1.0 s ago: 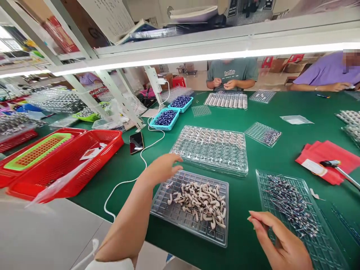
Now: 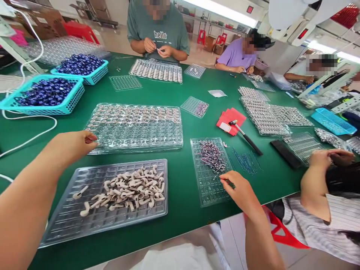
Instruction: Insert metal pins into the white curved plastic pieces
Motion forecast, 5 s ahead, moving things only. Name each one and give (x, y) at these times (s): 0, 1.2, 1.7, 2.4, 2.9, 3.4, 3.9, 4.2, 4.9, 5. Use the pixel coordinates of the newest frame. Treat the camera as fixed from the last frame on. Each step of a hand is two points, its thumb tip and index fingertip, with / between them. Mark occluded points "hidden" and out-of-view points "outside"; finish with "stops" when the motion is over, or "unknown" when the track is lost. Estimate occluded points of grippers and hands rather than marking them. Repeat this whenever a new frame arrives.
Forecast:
white curved plastic piece: hidden (170, 187) hidden hidden (163, 183) hidden hidden hidden hidden hidden
metal pin with thin wires: hidden (205, 183) (183, 180) (188, 184) stops
metal pin with thin wires: hidden hidden hidden hidden hidden (214, 190) (202, 188) (176, 191) (176, 186) (176, 186)
left hand: (96, 146)/(92, 142) (173, 186)/(179, 179) (171, 177)/(173, 180) (169, 182)/(178, 178) (169, 183)/(177, 180) (168, 183)/(175, 185) (169, 185)/(176, 187) (176, 192)/(173, 196) (174, 187)/(174, 192) (174, 187)/(173, 192)
right hand: (224, 180)/(220, 179) (208, 184)/(204, 181) (191, 182)/(185, 184) (218, 189)/(218, 191) (217, 191)/(217, 195) (216, 188)/(216, 189) (207, 190)/(204, 193) (181, 195)/(174, 197) (182, 189)/(176, 189) (182, 188)/(177, 188)

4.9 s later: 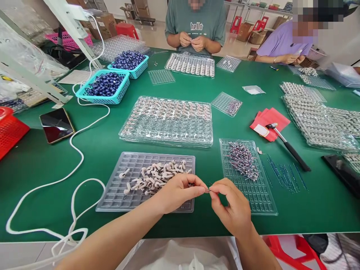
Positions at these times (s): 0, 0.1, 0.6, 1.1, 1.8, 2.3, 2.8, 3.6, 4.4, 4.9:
metal pin with thin wires: (209, 189) (208, 189) (207, 191) (208, 192) (213, 189) (214, 185) (211, 186) (216, 184) (212, 183) (211, 184)
left hand: (207, 190)/(206, 195) (207, 190)/(204, 194) (206, 190)/(201, 196) (205, 191)/(198, 197) (200, 188)/(197, 192) (203, 186)/(208, 182) (205, 187)/(208, 184) (205, 180)/(205, 180) (206, 181)/(208, 182) (206, 186)/(207, 181)
right hand: (213, 193)/(209, 192) (214, 193)/(210, 192) (212, 193)/(210, 194) (215, 192)/(214, 196) (222, 189)/(221, 194) (221, 187)/(220, 188) (219, 188)/(218, 192) (224, 186)/(223, 188) (221, 187)/(220, 189) (217, 187)/(216, 189)

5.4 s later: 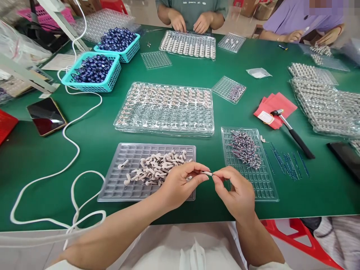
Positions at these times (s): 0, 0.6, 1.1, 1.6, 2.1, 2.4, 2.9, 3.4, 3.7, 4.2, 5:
white curved plastic piece: (207, 173) (208, 175) (207, 174) (208, 176) (208, 176) (208, 176) (172, 170) (124, 111) hidden hidden hidden
left hand: (207, 176)/(209, 173) (207, 178)/(209, 175) (206, 178)/(209, 175) (205, 178)/(210, 177) (206, 177)/(210, 178) (206, 178)/(210, 178) (179, 171)/(184, 165) (127, 110)/(123, 111) (127, 108)/(124, 114) (200, 167)/(203, 160) (205, 174)/(212, 174)
right hand: (216, 177)/(214, 179) (213, 180)/(212, 171) (216, 181)/(213, 178) (216, 181)/(211, 178) (215, 180)/(210, 179) (215, 179)/(209, 178) (217, 180)/(213, 172) (216, 180)/(212, 175) (237, 178)/(233, 173) (260, 171)/(256, 168) (260, 167)/(253, 165)

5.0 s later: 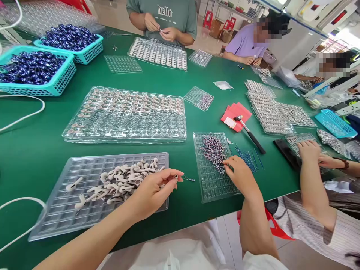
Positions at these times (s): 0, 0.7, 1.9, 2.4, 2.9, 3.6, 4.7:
white curved plastic piece: (175, 177) (176, 179) (166, 179) (165, 177) (165, 178) (174, 177) (178, 179)
metal pin with thin wires: hidden (225, 167) (181, 182) (180, 183) (182, 184) (188, 178) (182, 179)
left hand: (176, 180)/(183, 178) (178, 182)/(183, 182) (176, 183)/(176, 189) (177, 181)/(174, 189) (178, 183)/(171, 189) (174, 179)/(182, 171) (177, 181)/(184, 173)
right hand: (227, 165)/(222, 164) (228, 168)/(224, 169) (186, 187)/(184, 185) (186, 184)/(183, 187) (190, 185)/(190, 188) (196, 180)/(196, 183) (188, 181)/(185, 185)

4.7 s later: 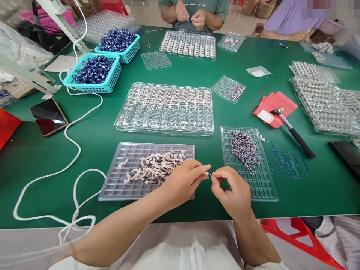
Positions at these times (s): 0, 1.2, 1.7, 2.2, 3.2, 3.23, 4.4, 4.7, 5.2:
white curved plastic piece: (206, 173) (207, 174) (210, 175) (209, 176) (119, 115) (122, 116) hidden hidden hidden
metal pin with thin wires: hidden hidden hidden hidden hidden hidden (248, 173) (240, 181) (204, 179)
left hand: (205, 175)/(212, 168) (207, 180)/(211, 166) (206, 178)/(211, 174) (206, 179)/(212, 175) (122, 115)/(118, 114) (123, 116)/(119, 114) (211, 176)/(210, 175) (209, 176)/(210, 175) (201, 170)/(200, 176)
right hand: (216, 176)/(214, 180) (214, 176)/(212, 179) (216, 180)/(214, 178) (216, 180)/(213, 180) (224, 188)/(222, 181) (227, 188)/(224, 182) (256, 178)/(255, 180) (250, 185)/(247, 185) (214, 184)/(207, 180)

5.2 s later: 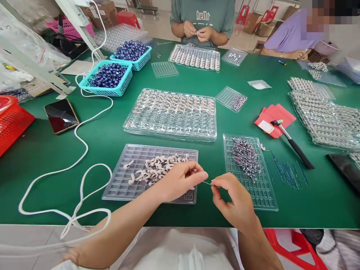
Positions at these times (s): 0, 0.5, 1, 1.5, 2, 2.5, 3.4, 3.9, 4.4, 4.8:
white curved plastic piece: hidden hidden hidden hidden hidden (203, 173) (205, 175) (207, 177) stops
metal pin with thin wires: (208, 183) (209, 180) (213, 185) (214, 187) (214, 189) (219, 180) (215, 177) (213, 177) hidden hidden
left hand: (205, 174)/(204, 180) (207, 180)/(204, 187) (211, 183)/(207, 190) (210, 185)/(207, 191) (209, 186)/(203, 193) (207, 172)/(211, 173) (206, 178)/(211, 174) (204, 180)/(212, 171) (203, 180)/(214, 170) (200, 184)/(214, 170)
right hand: (217, 188)/(211, 185) (215, 187)/(210, 183) (218, 188)/(215, 187) (221, 189)/(220, 189) (223, 189)/(222, 189) (227, 183)/(227, 183) (223, 181)/(221, 180) (219, 182)/(215, 178) (215, 182)/(210, 179) (213, 184)/(207, 178)

